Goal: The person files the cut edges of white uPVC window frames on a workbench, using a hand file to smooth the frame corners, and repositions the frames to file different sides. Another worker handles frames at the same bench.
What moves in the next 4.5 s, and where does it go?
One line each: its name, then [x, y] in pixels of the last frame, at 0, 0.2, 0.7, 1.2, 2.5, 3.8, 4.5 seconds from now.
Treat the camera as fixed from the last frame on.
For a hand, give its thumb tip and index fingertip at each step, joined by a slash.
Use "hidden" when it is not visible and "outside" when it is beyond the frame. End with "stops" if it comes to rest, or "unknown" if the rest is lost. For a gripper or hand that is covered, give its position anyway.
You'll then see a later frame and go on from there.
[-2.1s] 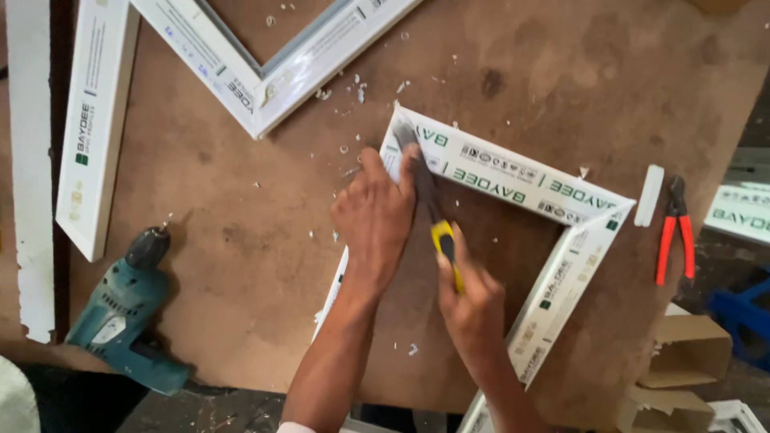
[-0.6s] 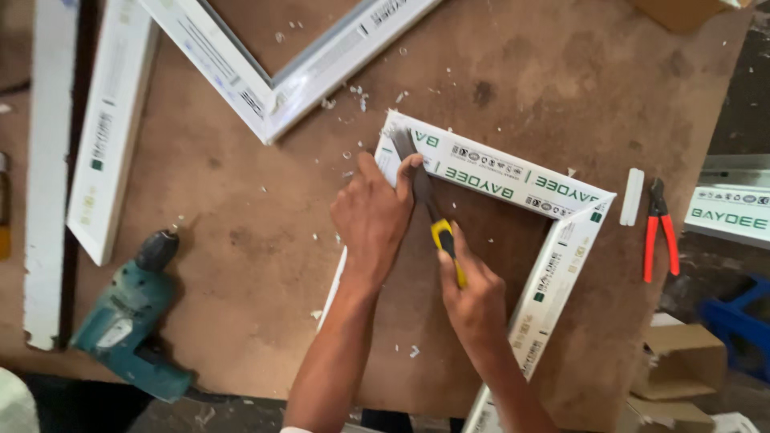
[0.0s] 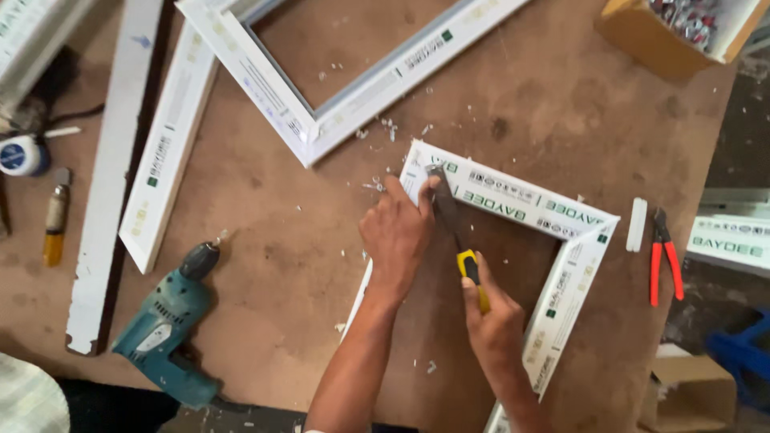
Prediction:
white uPVC window frame with green lettering: [450, 333] [454, 332] [443, 323] [447, 330] [447, 330] [421, 424] outside
flat chisel-like file with yellow and black handle: [460, 244] [510, 268] [502, 267] [531, 300] [635, 394] [595, 313] [599, 396]
left hand: [432, 180]/[400, 197] [415, 175]/[397, 194] [413, 146]/[409, 138] [496, 284]/[484, 265] outside outside outside
right hand: [466, 275]/[480, 248] [510, 310]/[519, 285] [503, 310]/[511, 288] [538, 349]/[528, 322] [634, 429]/[634, 406] [590, 356]/[611, 335] outside/[598, 417]

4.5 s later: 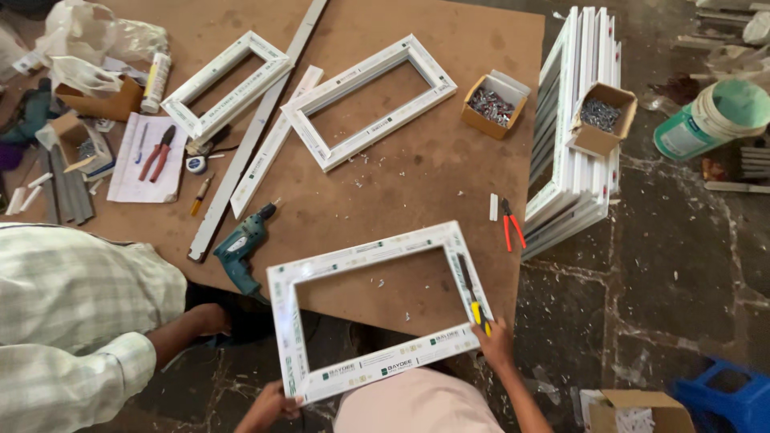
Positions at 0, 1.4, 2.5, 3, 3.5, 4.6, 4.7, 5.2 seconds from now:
white uPVC window frame with green lettering: [380, 309] [428, 261] stops
flat chisel-like file with yellow and black handle: [472, 296] [481, 331] [482, 319] [476, 324] [456, 335] [458, 333] [457, 334] [430, 305]
left hand: [310, 391]/[314, 380] [332, 233]/[328, 231] [389, 267]/[385, 264] [447, 288]/[463, 280] [425, 279]/[444, 288] [413, 292]/[437, 299] [413, 292]/[437, 298] [399, 261]/[413, 260]
right hand: [463, 315]/[477, 316] [468, 340]/[474, 362] [476, 345]/[490, 353] [479, 350]/[494, 344] [469, 359]/[481, 348] [473, 358]/[485, 347] [472, 358]/[483, 348] [437, 336]/[441, 327]

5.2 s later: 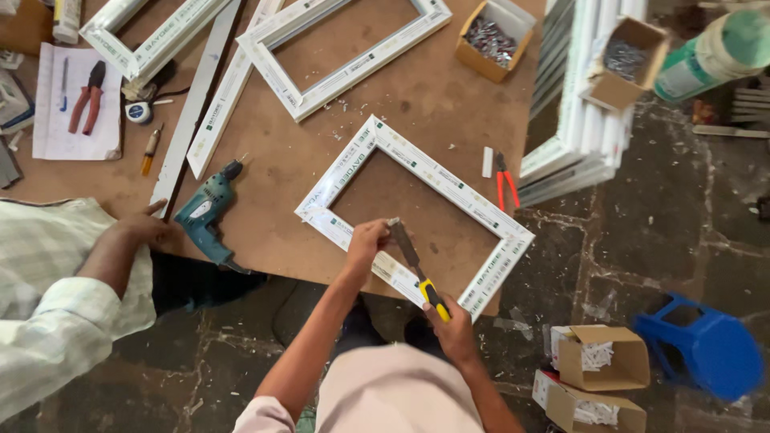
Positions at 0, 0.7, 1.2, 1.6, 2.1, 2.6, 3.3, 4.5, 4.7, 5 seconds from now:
flat chisel-like file with yellow and black handle: [419, 272] [388, 201] [384, 201] [380, 157] [393, 208] [387, 203] [394, 208] [381, 189] [380, 191] [375, 154]
left hand: [386, 226]/[401, 224] [351, 126]/[351, 127] [356, 142]/[349, 141] [358, 142]/[352, 142] [358, 136]/[352, 136] [357, 140]/[351, 140] [360, 143]/[355, 144] [351, 139]/[339, 129] [353, 143]/[343, 133] [361, 152]/[353, 145]
right hand: [425, 304]/[430, 293] [390, 225]/[399, 214] [385, 225]/[394, 212] [380, 179]/[389, 168] [394, 231]/[405, 218] [387, 225]/[397, 210] [393, 228]/[403, 215] [380, 213]/[390, 196] [378, 214]/[388, 198] [377, 180]/[386, 166]

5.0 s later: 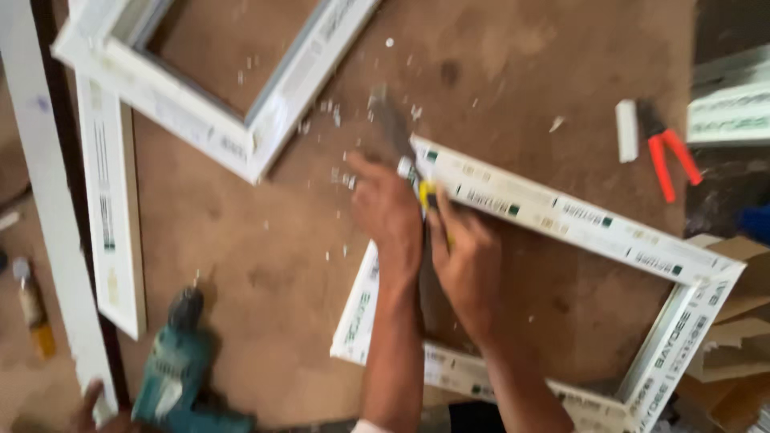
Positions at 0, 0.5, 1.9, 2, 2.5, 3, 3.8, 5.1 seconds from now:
flat chisel-like file with yellow and black handle: [417, 174] [466, 266] [431, 195] [451, 229] [460, 261] [452, 235] [459, 249] [497, 292]
right hand: [437, 223]/[445, 193] [478, 306]/[490, 279] [449, 244]/[458, 215] [463, 274]/[473, 245] [472, 304]/[482, 276] [463, 270]/[471, 239] [472, 288]/[482, 259] [506, 333]/[517, 305]

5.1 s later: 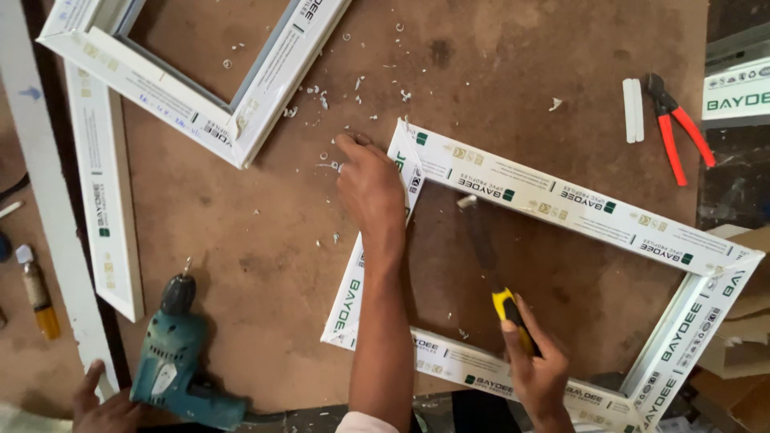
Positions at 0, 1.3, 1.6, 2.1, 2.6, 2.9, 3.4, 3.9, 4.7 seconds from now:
white uPVC window frame with green lettering: [537, 291] [528, 292] [527, 290] [529, 291] [541, 304] [542, 297] [551, 301] stops
flat chisel-like file with yellow and black handle: [497, 280] [428, 178] [456, 232] [445, 222] [405, 153] [425, 213] [536, 324] [574, 358] [513, 429]
left hand: [367, 141]/[357, 145] [374, 144]/[364, 147] [372, 141]/[365, 149] [375, 147]/[364, 151] [344, 135]/[360, 161] [363, 140]/[353, 142] [415, 121]/[384, 103] [450, 249]/[434, 216] [434, 391]/[468, 373]
right hand: [506, 322]/[518, 294] [443, 223]/[453, 197] [471, 272]/[478, 244] [457, 262]/[464, 234] [419, 205]/[426, 178] [438, 258]/[449, 231] [541, 363]/[554, 337] [586, 405]/[590, 374] outside/[545, 412]

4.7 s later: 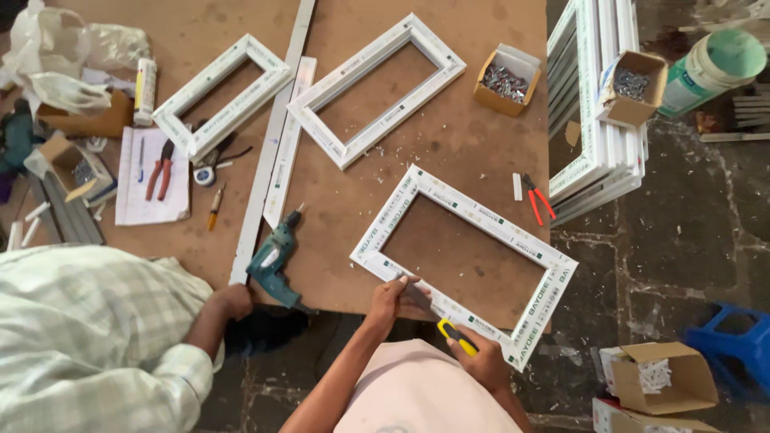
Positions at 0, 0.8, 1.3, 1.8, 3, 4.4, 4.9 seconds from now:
flat chisel-like file with yellow and black handle: [438, 319] [354, 333] [482, 367] [461, 371] [446, 371] [429, 261] [431, 242]
left hand: [402, 276]/[420, 278] [319, 283]/[326, 298] [512, 376]/[514, 334] [511, 361]/[514, 340] [492, 363]/[486, 347] [425, 210]/[419, 214] [425, 207]/[400, 189]
right hand: [450, 344]/[458, 328] [460, 339]/[477, 357] [506, 339]/[514, 370] [498, 337]/[498, 352] [491, 330]/[494, 358] [434, 290]/[438, 285] [438, 261]/[440, 257]

